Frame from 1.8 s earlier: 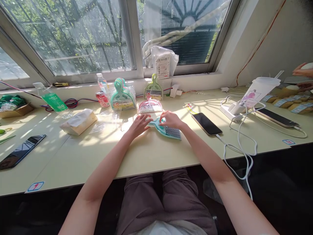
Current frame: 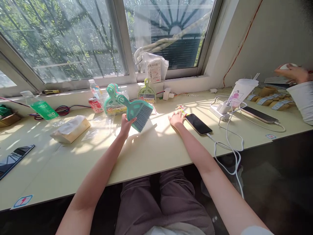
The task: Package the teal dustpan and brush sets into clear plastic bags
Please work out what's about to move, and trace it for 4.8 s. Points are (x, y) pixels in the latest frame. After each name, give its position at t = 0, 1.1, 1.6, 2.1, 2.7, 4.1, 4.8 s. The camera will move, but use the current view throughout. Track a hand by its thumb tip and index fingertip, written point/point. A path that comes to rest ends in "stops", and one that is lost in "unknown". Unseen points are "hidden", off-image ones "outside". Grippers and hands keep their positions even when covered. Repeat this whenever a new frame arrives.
teal dustpan: (137, 113) (136, 115) (135, 115) (140, 115) (140, 115) (146, 111) (142, 119)
teal hand brush: (138, 114) (137, 116) (136, 117) (139, 116) (140, 116) (146, 111) (142, 119)
colorful label card: (180, 110) hidden (168, 117) (143, 122) (144, 121) (149, 116) (148, 120)
left hand: (137, 117)/(130, 116) (131, 115)/(128, 113) (128, 117)/(127, 115) (132, 116)/(131, 115) (140, 120)/(132, 117) (117, 116)/(117, 118) (123, 122)/(124, 124)

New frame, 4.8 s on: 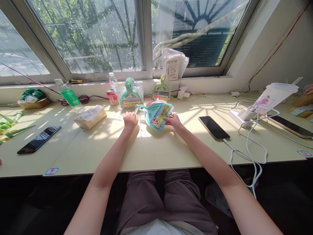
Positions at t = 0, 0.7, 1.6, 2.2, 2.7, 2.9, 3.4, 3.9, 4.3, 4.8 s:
teal dustpan: (156, 115) (157, 113) (160, 116) (158, 113) (158, 108) (160, 106) (162, 106) (162, 105) (159, 103) (158, 102)
teal hand brush: (156, 115) (158, 113) (160, 116) (158, 113) (158, 108) (160, 106) (162, 106) (162, 105) (159, 104) (159, 103)
colorful label card: (162, 116) (163, 115) (167, 116) (162, 116) (162, 113) (163, 113) (164, 113) (165, 111) (163, 111) (162, 109)
clear plastic bag: (128, 116) (131, 111) (135, 114) (142, 104) (153, 99) (155, 100) (160, 103) (158, 101) (157, 100) (155, 100)
left hand: (136, 116)/(137, 117) (139, 113)/(139, 112) (138, 117)/(141, 111) (148, 113)/(151, 108) (144, 104)/(143, 101) (153, 111)/(155, 109) (154, 111)/(158, 110) (158, 113)/(160, 110) (159, 115)/(154, 110) (156, 113)/(154, 108)
right hand: (163, 118)/(165, 116) (164, 118)/(165, 115) (168, 118)/(169, 115) (160, 116)/(164, 115) (163, 113)/(164, 113) (163, 114)/(165, 113) (164, 113)/(167, 113) (165, 112)/(168, 112) (167, 110)/(168, 110) (173, 106)/(168, 107)

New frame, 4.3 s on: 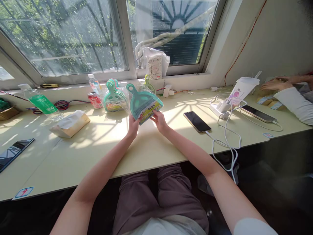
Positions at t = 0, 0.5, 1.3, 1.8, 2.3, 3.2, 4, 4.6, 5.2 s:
teal dustpan: (143, 104) (142, 103) (145, 108) (146, 111) (146, 111) (145, 110) (140, 106) (140, 103) (144, 104)
teal hand brush: (144, 104) (143, 103) (145, 108) (146, 111) (146, 111) (145, 110) (140, 106) (140, 104) (145, 105)
clear plastic bag: (141, 101) (139, 101) (141, 107) (143, 110) (143, 110) (142, 109) (138, 105) (138, 102) (143, 102)
right hand: (152, 110)/(153, 110) (158, 105)/(153, 107) (153, 112)/(157, 112) (159, 112)/(161, 110) (161, 110)/(160, 108) (163, 110)/(162, 110) (151, 110)/(153, 109) (152, 108)/(152, 108) (150, 112)/(152, 111)

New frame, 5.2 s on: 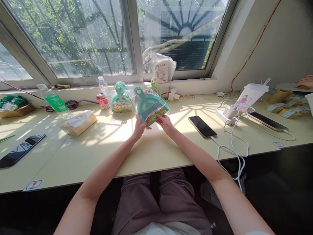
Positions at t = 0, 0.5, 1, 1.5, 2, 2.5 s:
teal dustpan: (150, 106) (154, 107) (141, 116) (152, 109) stops
teal hand brush: (151, 107) (154, 108) (142, 117) (152, 110) stops
colorful label card: (155, 114) (158, 114) (148, 122) (156, 115) stops
clear plastic bag: (149, 104) (152, 105) (139, 114) (151, 108) (152, 108) (150, 110)
left hand: (151, 119)/(144, 113) (145, 115)/(144, 108) (142, 115)/(151, 113) (135, 112)/(150, 112) (143, 112)/(148, 111) (149, 118)/(141, 110)
right hand: (155, 114)/(157, 114) (158, 113)/(159, 112) (147, 121)/(148, 119) (156, 115)/(157, 114) stops

